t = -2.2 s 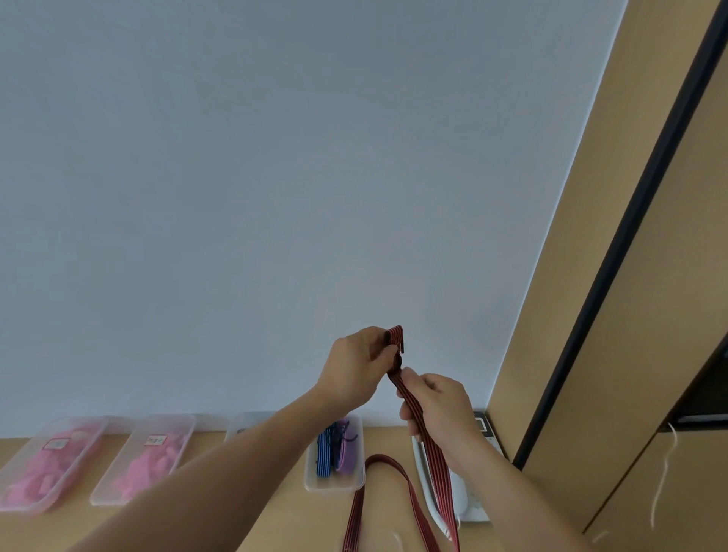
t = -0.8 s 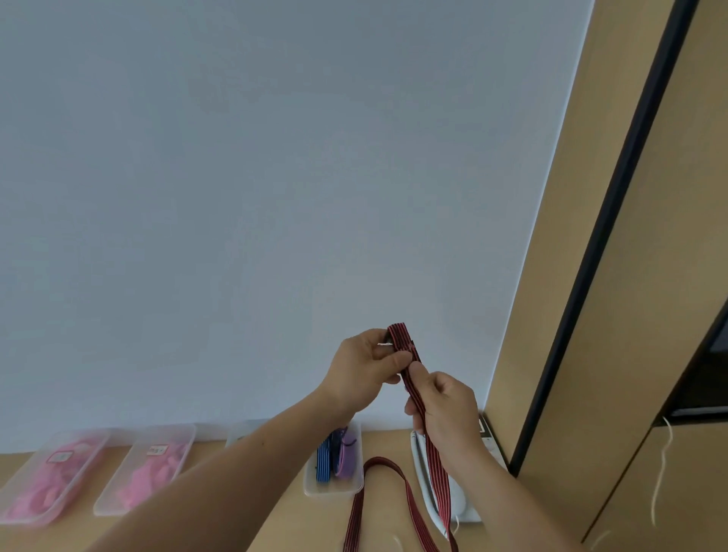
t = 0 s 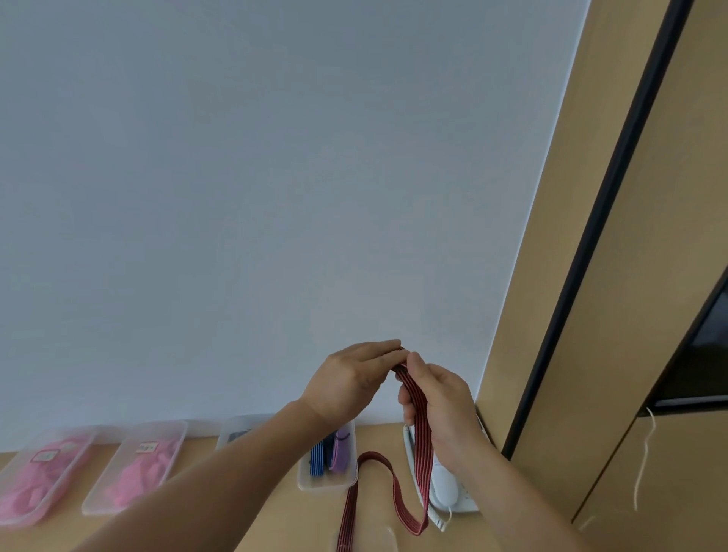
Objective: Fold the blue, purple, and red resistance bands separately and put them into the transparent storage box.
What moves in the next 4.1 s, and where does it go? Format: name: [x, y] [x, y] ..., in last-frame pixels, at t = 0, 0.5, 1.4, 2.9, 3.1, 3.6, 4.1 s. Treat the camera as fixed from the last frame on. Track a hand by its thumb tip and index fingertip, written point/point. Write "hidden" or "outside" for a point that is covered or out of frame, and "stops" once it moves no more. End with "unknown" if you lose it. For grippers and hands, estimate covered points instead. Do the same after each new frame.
red and black striped resistance band: [422, 432] [421, 426] [420, 425] [426, 426] [415, 401] [392, 381] [407, 404]
left hand: [374, 366]/[403, 349] [389, 342]/[407, 360] [373, 365]/[400, 349] [380, 370]/[410, 343] [391, 346]/[402, 349] [373, 344]/[379, 337] [369, 367]/[389, 349]
right hand: [412, 352]/[394, 380] [411, 362]/[398, 383] [405, 354]/[390, 387] [417, 361]/[403, 390] [406, 365]/[397, 375] [393, 380]/[389, 400] [405, 357]/[384, 387]

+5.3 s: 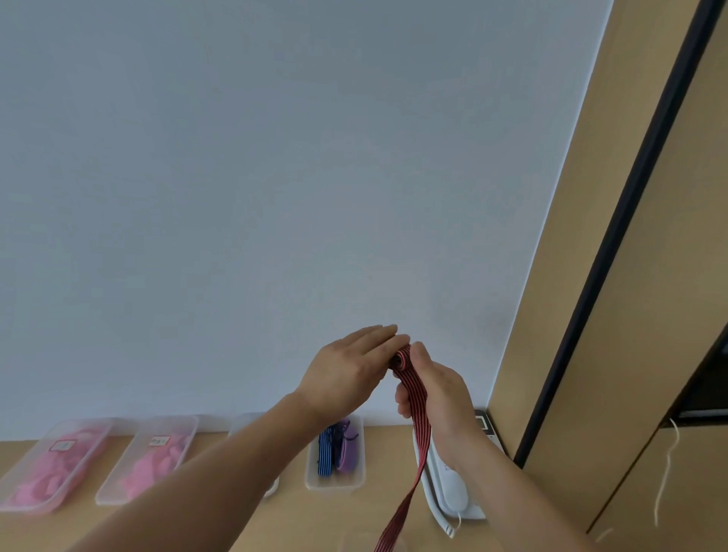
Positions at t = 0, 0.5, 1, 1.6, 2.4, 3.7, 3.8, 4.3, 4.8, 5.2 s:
red and black striped resistance band: [416, 398] [402, 374] [401, 368] [413, 389] [410, 374] [403, 366] [404, 366] [414, 388] [404, 373] [402, 351]
left hand: [378, 359]/[399, 336] [387, 344]/[402, 363] [398, 345]/[396, 324] [387, 362]/[400, 337] [404, 347]/[400, 333] [400, 352]/[395, 333] [398, 352]/[391, 323] [385, 372]/[402, 342] [406, 353]/[410, 371] [406, 359]/[398, 323]
right hand: [414, 343]/[388, 372] [402, 362]/[390, 372] [404, 374]/[393, 388] [424, 343]/[389, 386] [412, 360]/[404, 390] [408, 361]/[396, 385] [407, 368]/[398, 392] [431, 352]/[392, 393] [411, 370]/[392, 386] [406, 396]/[402, 407]

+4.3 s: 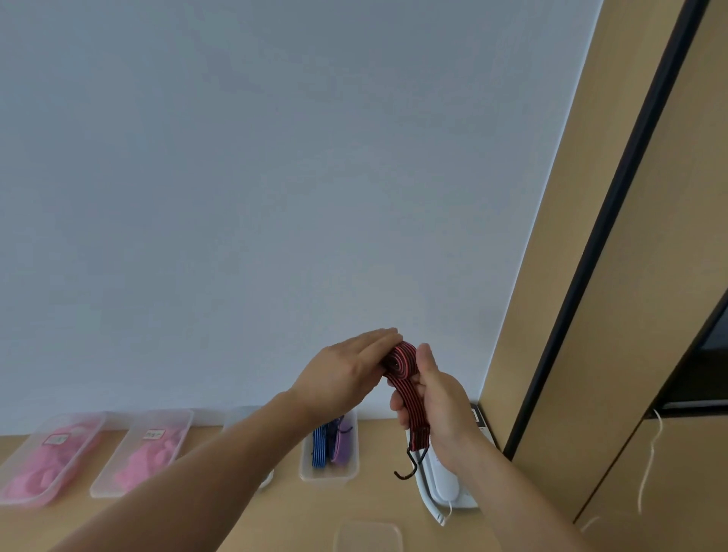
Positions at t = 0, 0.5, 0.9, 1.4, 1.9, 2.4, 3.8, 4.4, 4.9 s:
red and black striped resistance band: [406, 379] [397, 364] [395, 343] [409, 352] [403, 358] [355, 370] [329, 462] [332, 460] [336, 459]
left hand: [379, 364]/[395, 335] [398, 344]/[402, 362] [399, 351]/[391, 315] [392, 363]/[404, 328] [388, 360]/[389, 336] [347, 373]/[366, 382] [313, 463]/[321, 451] [316, 448]/[319, 432] [319, 464]/[320, 451]
right hand: [423, 344]/[385, 384] [403, 361]/[386, 377] [399, 387]/[395, 398] [416, 355]/[388, 375] [400, 381]/[395, 378] [369, 387]/[361, 371] [326, 467]/[319, 460] [327, 449]/[328, 438] [333, 442]/[340, 441]

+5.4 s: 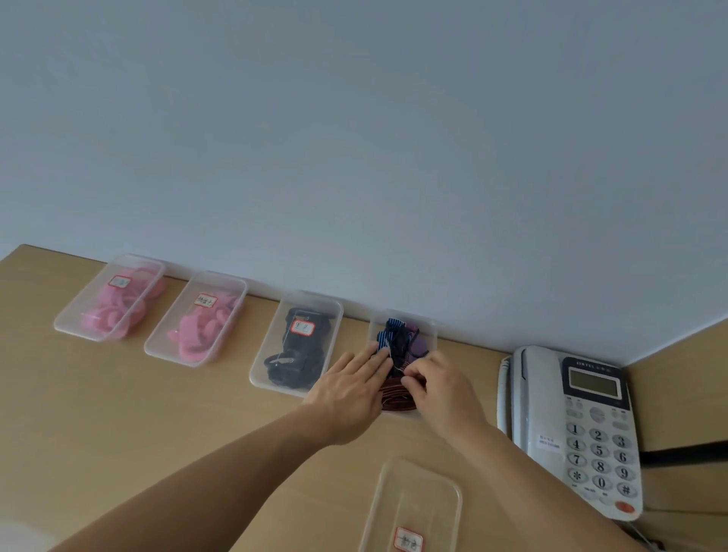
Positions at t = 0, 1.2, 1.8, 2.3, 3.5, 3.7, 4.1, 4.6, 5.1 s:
transparent box lid with label: [412, 514] [406, 548] [410, 535] [392, 402] [400, 368] stops
left hand: [384, 389]/[389, 352] [366, 508]/[381, 461] [360, 491]/[369, 450] [356, 378]/[347, 403] [373, 354]/[392, 317] [391, 355]/[392, 343] [418, 359]/[415, 318] [417, 367]/[412, 328] [423, 362]/[416, 324]
right hand: [402, 377]/[405, 375] [388, 541]/[451, 536] [416, 522]/[444, 523] [415, 385]/[425, 378] [432, 353]/[433, 365] [431, 352]/[432, 360] [433, 341]/[434, 354] [431, 321]/[430, 338] [427, 360]/[424, 368]

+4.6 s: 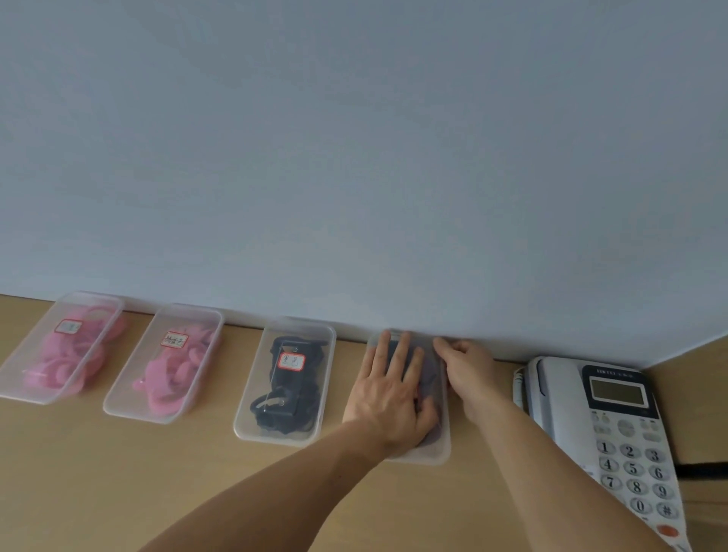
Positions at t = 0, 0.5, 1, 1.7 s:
right hand: [435, 337]/[435, 358] [436, 385]/[433, 395] [439, 436]/[440, 438] [431, 444]/[438, 437]

